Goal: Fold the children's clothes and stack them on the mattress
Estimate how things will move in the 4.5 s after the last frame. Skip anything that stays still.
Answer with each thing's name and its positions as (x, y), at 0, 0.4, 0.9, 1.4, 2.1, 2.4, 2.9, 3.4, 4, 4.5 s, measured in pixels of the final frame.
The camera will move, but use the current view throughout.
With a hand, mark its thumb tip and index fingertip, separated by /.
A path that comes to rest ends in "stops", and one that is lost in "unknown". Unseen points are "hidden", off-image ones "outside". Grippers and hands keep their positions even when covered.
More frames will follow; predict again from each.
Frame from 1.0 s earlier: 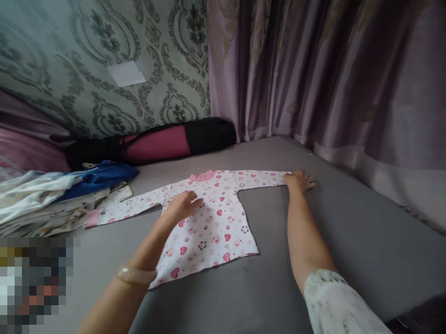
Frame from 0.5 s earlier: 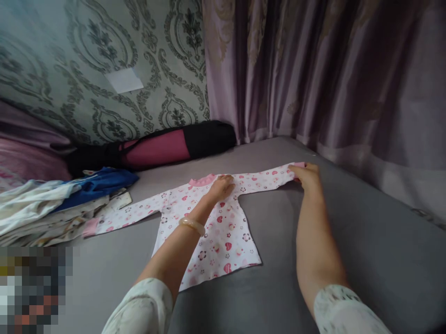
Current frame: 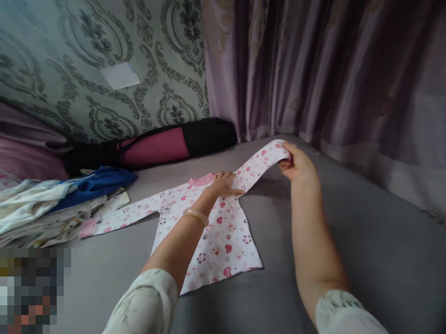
left hand: (245, 193)/(237, 174) (244, 194)/(236, 174) (182, 177)/(196, 185) (194, 194)/(192, 180) (176, 189)/(176, 184) (175, 195)/(177, 187) (174, 194)/(177, 192) (193, 191)/(187, 184) (190, 191)/(180, 186) (189, 191)/(177, 187)
right hand: (280, 143)/(287, 146) (260, 144)/(267, 145) (205, 175)/(205, 170) (239, 159)/(235, 164) (226, 179)/(224, 172) (223, 187)/(225, 176) (224, 187)/(227, 177) (196, 194)/(192, 184) (205, 189)/(207, 178) (214, 185)/(221, 174)

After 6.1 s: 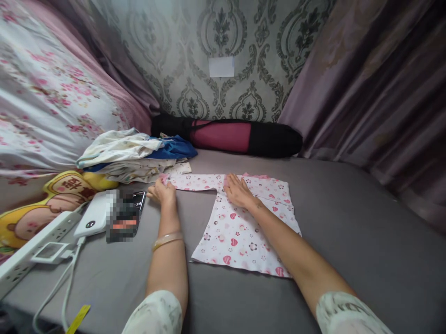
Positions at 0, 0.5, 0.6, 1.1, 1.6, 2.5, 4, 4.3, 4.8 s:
left hand: (168, 183)/(163, 181) (171, 181)/(170, 176) (170, 177)/(168, 170) (182, 150)/(178, 143) (214, 152)/(210, 141) (236, 179)/(240, 171) (223, 191)/(225, 180) (223, 187)/(222, 182) (220, 187)/(220, 184)
right hand: (225, 186)/(227, 176) (222, 182)/(221, 181) (221, 184)/(221, 179) (213, 193)/(220, 177) (215, 191)/(221, 174) (271, 180)/(264, 182) (284, 192)/(283, 191) (284, 192)/(284, 189) (288, 190)/(288, 189)

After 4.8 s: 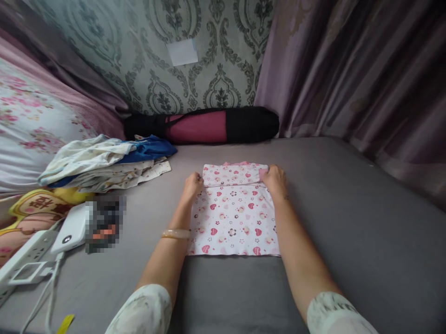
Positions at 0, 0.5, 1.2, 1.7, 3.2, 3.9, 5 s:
left hand: (201, 180)/(201, 177) (218, 174)/(222, 169) (223, 174)/(216, 167) (218, 173)/(208, 167) (224, 175)/(219, 169) (223, 176)/(214, 169) (216, 174)/(217, 171)
right hand: (267, 172)/(268, 171) (227, 178)/(226, 170) (235, 178)/(237, 169) (246, 175)/(252, 167) (236, 172)/(240, 164) (249, 170)/(254, 163) (220, 173)/(222, 165)

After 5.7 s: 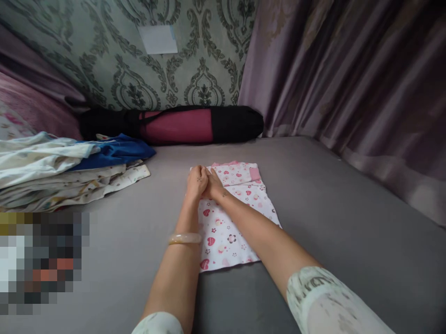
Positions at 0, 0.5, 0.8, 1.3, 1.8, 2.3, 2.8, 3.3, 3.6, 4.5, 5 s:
pink patterned child's long-sleeve shirt: (230, 214) (232, 212) (231, 211) (227, 209) (230, 215) (232, 218) (232, 218) (233, 216) (236, 223) (233, 212) (226, 200)
left hand: (204, 167)/(206, 169) (210, 170)/(208, 167) (211, 176)/(208, 171) (215, 194)/(210, 179) (240, 258)/(239, 228) (197, 279)/(205, 250) (173, 270)/(192, 258) (170, 259)/(186, 243) (166, 274)/(188, 255) (183, 206)/(182, 206) (181, 188)/(184, 190)
right hand: (195, 190)/(191, 172) (231, 171)/(235, 162) (241, 173)/(244, 164) (246, 197)/(241, 184) (248, 259)/(233, 234) (281, 264)/(261, 248) (295, 247)/(273, 242) (302, 240)/(282, 235) (312, 245)/(290, 240) (279, 195)/(273, 194) (266, 179)/(265, 180)

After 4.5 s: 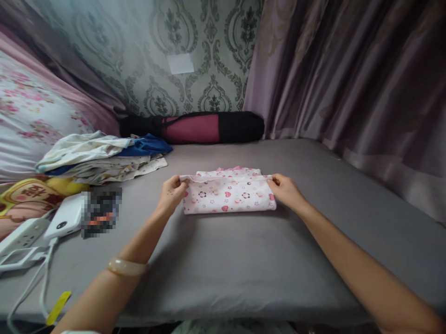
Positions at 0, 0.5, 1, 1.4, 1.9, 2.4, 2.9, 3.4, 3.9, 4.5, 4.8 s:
left hand: (190, 181)/(189, 183) (190, 172)/(192, 175) (192, 170)/(195, 170) (194, 172)/(193, 174) (226, 187)/(227, 180) (234, 190)/(228, 181) (224, 182)/(221, 175) (226, 180)/(225, 172) (223, 181)/(220, 174) (213, 179)/(206, 172) (209, 178)/(200, 172)
right hand: (268, 181)/(264, 181) (260, 169)/(260, 171) (259, 169)/(260, 171) (258, 171)/(261, 173) (257, 171)/(259, 172) (260, 170)/(261, 170) (228, 182)/(225, 174) (229, 181)/(226, 172) (234, 179)/(233, 171) (243, 177)/(246, 169) (247, 175)/(251, 169)

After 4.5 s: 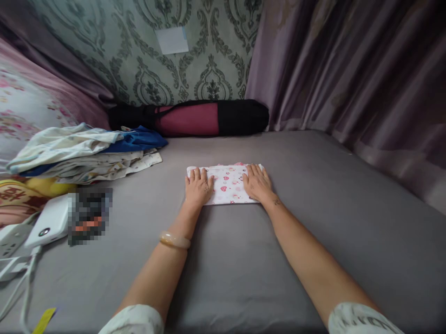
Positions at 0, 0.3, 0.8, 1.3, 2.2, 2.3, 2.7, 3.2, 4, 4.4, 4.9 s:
left hand: (212, 177)/(204, 170) (208, 177)/(198, 170) (199, 172)/(197, 170) (179, 171)/(185, 169) (174, 171)/(181, 168) (174, 170)/(180, 168) (174, 169)/(181, 168) (201, 171)/(205, 165) (225, 185)/(219, 174) (220, 181)/(214, 173) (222, 181)/(218, 171)
right hand: (245, 175)/(249, 166) (250, 173)/(254, 166) (246, 173)/(249, 165) (236, 174)/(238, 165) (199, 182)/(201, 171) (198, 181)/(201, 171) (187, 180)/(189, 170) (211, 177)/(209, 166) (235, 178)/(237, 168) (243, 174)/(249, 166) (266, 166)/(264, 170)

